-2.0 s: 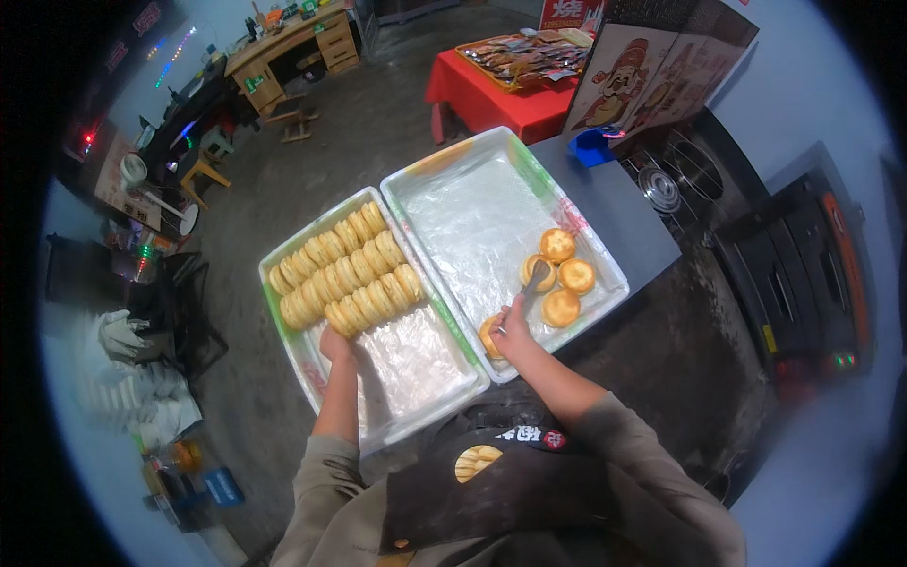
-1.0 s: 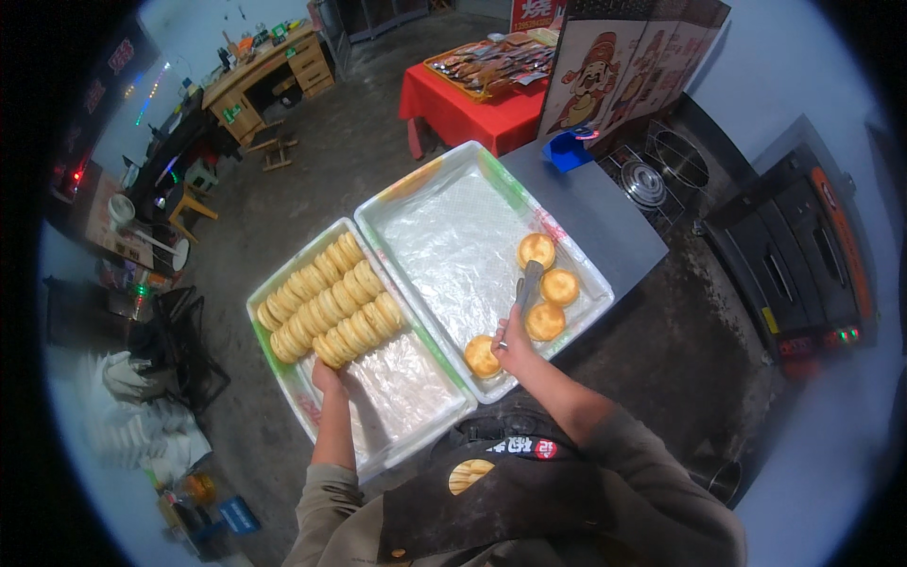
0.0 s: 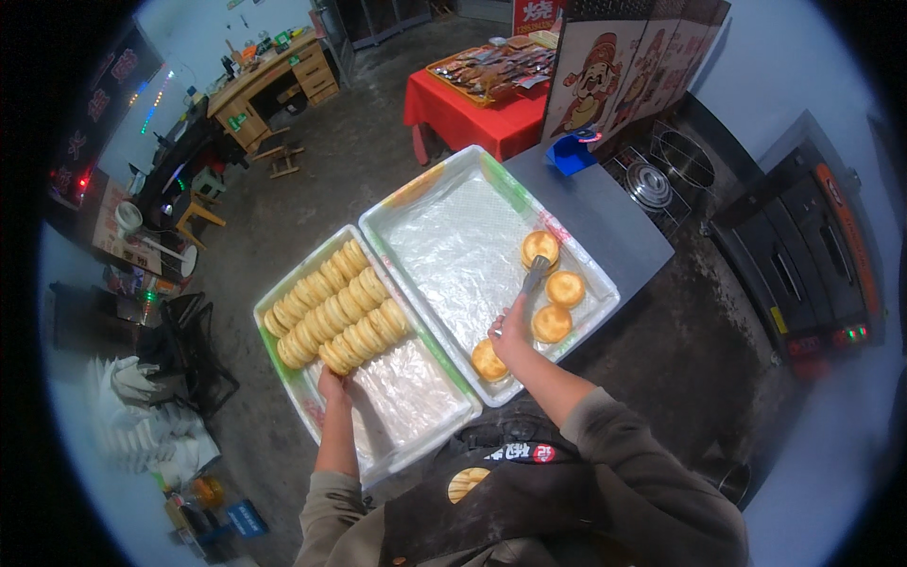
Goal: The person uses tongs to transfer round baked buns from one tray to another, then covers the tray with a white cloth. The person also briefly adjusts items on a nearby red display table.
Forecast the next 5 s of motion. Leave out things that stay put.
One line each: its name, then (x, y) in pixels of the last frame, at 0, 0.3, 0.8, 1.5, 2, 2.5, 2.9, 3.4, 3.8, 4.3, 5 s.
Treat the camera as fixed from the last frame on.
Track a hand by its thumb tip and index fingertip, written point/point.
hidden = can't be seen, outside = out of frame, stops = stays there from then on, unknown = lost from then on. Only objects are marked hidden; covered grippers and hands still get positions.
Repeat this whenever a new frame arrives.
metal tongs: (530, 282) (527, 276) (528, 272) (484, 260) (354, 367) (353, 373) (365, 394) (473, 332) (540, 316) (525, 329) (514, 341)
round baked bun: (540, 248) (541, 247) (538, 242) (457, 236) (293, 381) (298, 390) (312, 384) (305, 386) (309, 384) stops
round baked bun: (541, 259) (541, 259) (542, 263) (481, 244) (325, 382) (318, 367) stops
left hand: (329, 358)/(338, 354) (328, 359)/(337, 355) (326, 362)/(334, 356) (338, 359)/(342, 354) (349, 357)/(355, 356) (351, 380)/(345, 371) (330, 363)/(340, 352) (322, 365)/(330, 354) (318, 373)/(337, 374) (307, 398)/(317, 396) (330, 403)/(331, 403)
right hand: (526, 294)/(503, 308) (521, 282)/(495, 295) (509, 278)/(502, 293) (476, 290)/(475, 305) (369, 395)/(385, 405) (367, 394)/(389, 388) (372, 415)/(401, 403) (489, 369)/(498, 357) (565, 328)/(577, 322) (544, 314)/(566, 303) (534, 326)/(550, 317)

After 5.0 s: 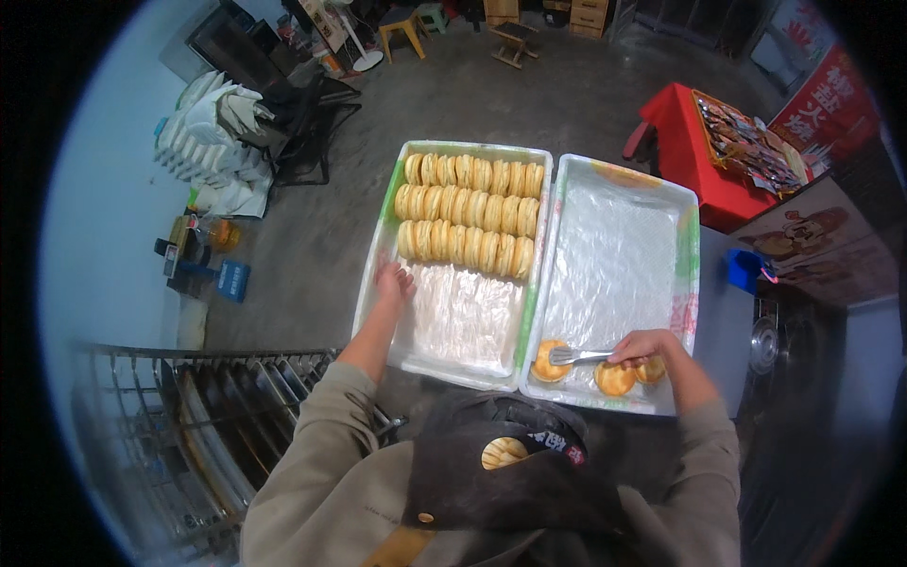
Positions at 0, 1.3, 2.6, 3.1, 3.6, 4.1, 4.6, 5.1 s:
metal tongs: (584, 356) (443, 244) (419, 244) (460, 275) (486, 323) (495, 330) (505, 338) (586, 367)
round baked bun: (551, 360) (400, 238) (395, 232) (408, 237) (402, 232) stops
left hand: (399, 263)/(399, 263) (417, 245)/(418, 236) (402, 237)/(417, 235) (395, 246)/(409, 236) (397, 231)/(410, 232) (402, 237)/(423, 244) (392, 227)/(418, 237) (388, 235)/(411, 255)
right hand: (610, 360)/(625, 366) (461, 266)/(477, 281) (422, 269)/(445, 268) (463, 307)/(480, 309) (483, 347)/(493, 352) (488, 353)/(495, 357) (500, 359)/(502, 366) (587, 386)/(559, 385)

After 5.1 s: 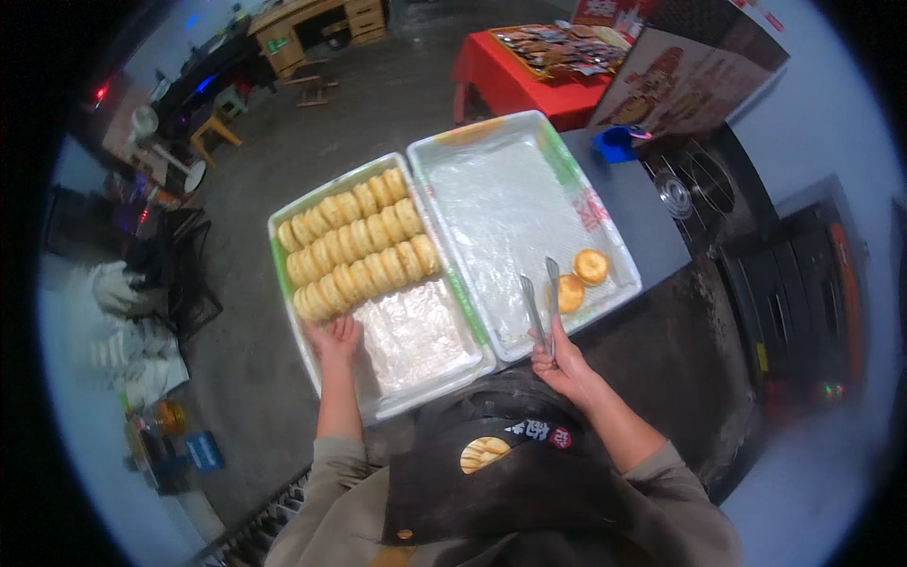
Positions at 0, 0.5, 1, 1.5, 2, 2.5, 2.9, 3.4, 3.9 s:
metal tongs: (543, 305) (545, 301) (556, 299) (572, 268) (570, 280) (579, 276) (572, 279) (566, 276) (577, 263)
round baked bun: (567, 293) (569, 293) (569, 292) (585, 256) (584, 269) (591, 261) (588, 261) (587, 260) (590, 252)
left hand: (304, 314)/(333, 319) (356, 326)/(378, 329) (357, 338)/(373, 341) stops
right hand: (555, 319)/(533, 335) (528, 301)/(504, 315) (538, 305)/(531, 313) (558, 280)/(543, 288) (552, 288)/(529, 299) (568, 284)/(547, 296) (555, 287)/(532, 300) (549, 282)/(527, 296) (563, 276)/(542, 285)

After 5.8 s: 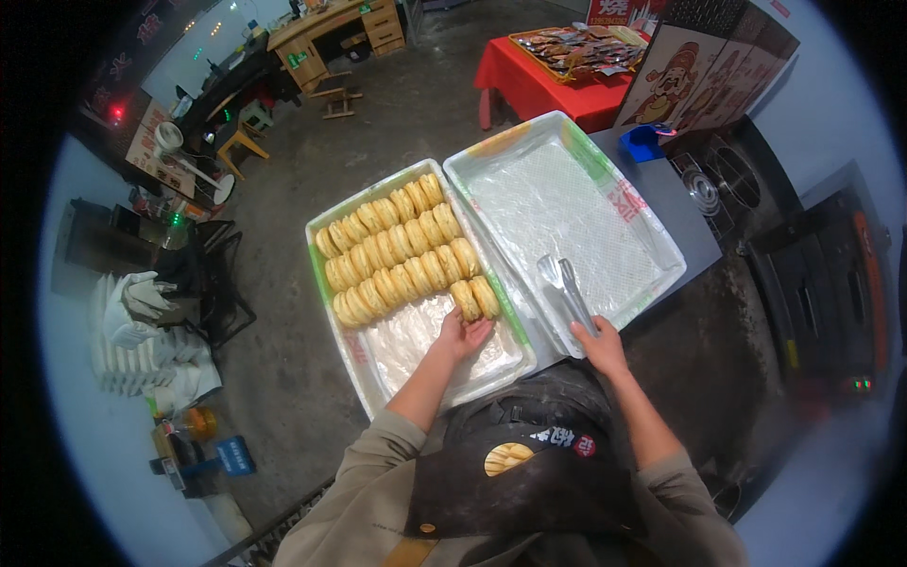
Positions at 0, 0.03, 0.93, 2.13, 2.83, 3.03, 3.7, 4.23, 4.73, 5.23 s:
metal tongs: (568, 293) (563, 296) (540, 312) (618, 226) (689, 351) (701, 360) (688, 399) (630, 356) (589, 375) (543, 393)
white perforated plastic tray: (563, 224) (563, 224) (559, 229) (555, 234) (631, 340) (630, 380) (622, 437) (563, 368) hidden hidden
left hand: (463, 303)/(483, 311) (463, 303)/(482, 310) (450, 305)/(482, 316) (549, 350)/(552, 351) (604, 441)/(597, 430) (601, 472)/(598, 463) (569, 504)/(558, 498) (539, 464)/(510, 462) (539, 499)/(528, 501) (489, 480)/(486, 476)
right hand: (572, 328)/(582, 329) (571, 326)/(581, 327) (537, 338)/(544, 340) (638, 253)/(647, 245) (695, 379)/(701, 376) (698, 384)/(704, 383) (672, 426)/(670, 417) (605, 379)/(608, 371) (539, 336)/(538, 336) (533, 395)/(538, 404)

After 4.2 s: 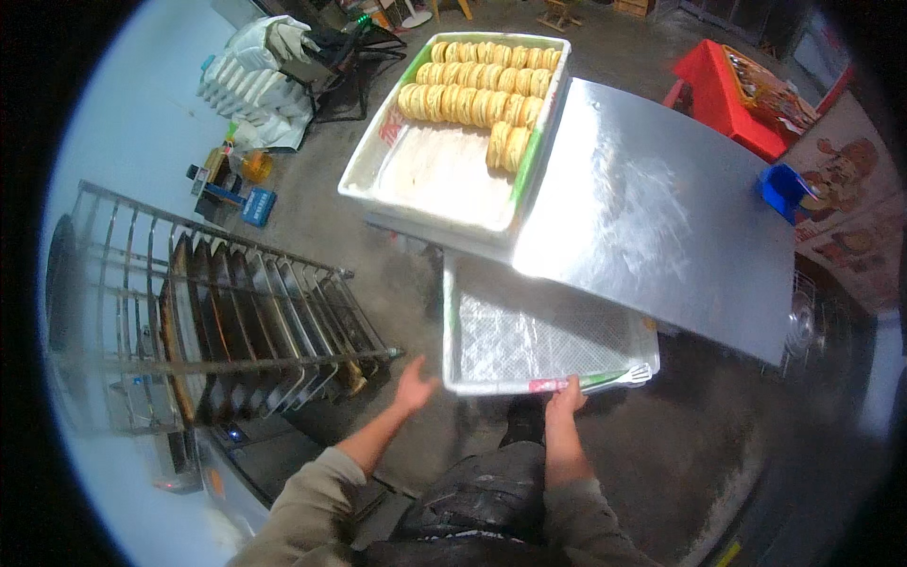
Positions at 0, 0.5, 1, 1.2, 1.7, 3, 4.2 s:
metal tongs: (612, 380) (560, 355) (507, 329) (414, 284) (303, 157) hidden hidden
left hand: (437, 381)/(419, 355) (407, 415)/(400, 409) (390, 355)/(393, 352) (359, 329)/(361, 331) (309, 200)/(325, 199) (311, 94)/(315, 100) (236, 46)/(238, 49)
right hand: (571, 374)/(581, 374) (553, 283)/(553, 286) (497, 321)/(494, 334) (412, 313)/(426, 334) (292, 183)/(308, 189) (362, 54)/(369, 51) (269, 24)/(271, 23)

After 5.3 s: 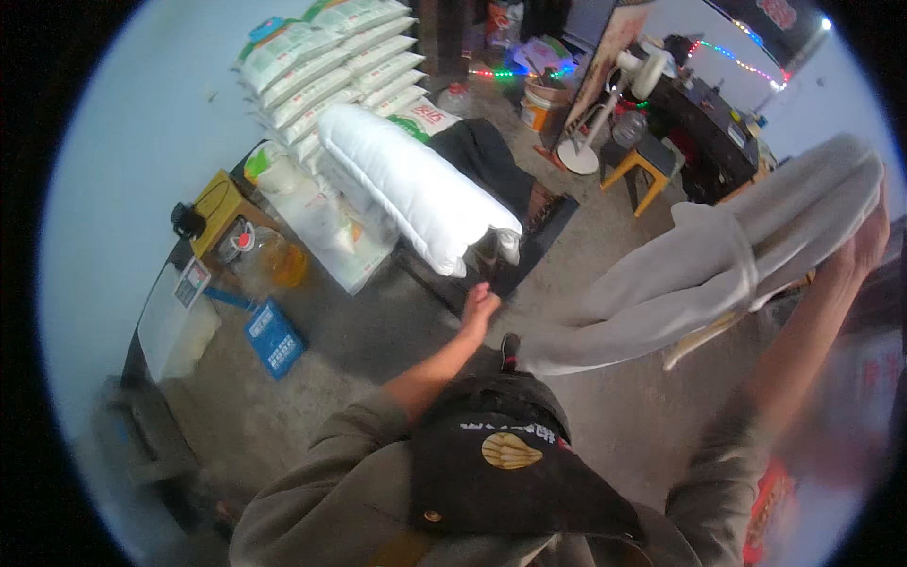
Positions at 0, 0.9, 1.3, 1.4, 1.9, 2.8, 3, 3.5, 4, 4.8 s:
white cloth: (723, 262) hidden hidden hidden (828, 385) outside outside outside outside outside
cream cloth: (709, 326) (579, 280) (521, 179) (487, 130) (438, 225) (438, 225) (438, 225) (438, 225) hidden hidden
left hand: (494, 290)/(491, 281) (568, 224)/(572, 230) (480, 72)/(472, 76) (419, 25)/(409, 30) (319, 261)/(317, 264) (648, 458)/(658, 450) (662, 467)/(670, 455) outside outside (632, 566)/outside

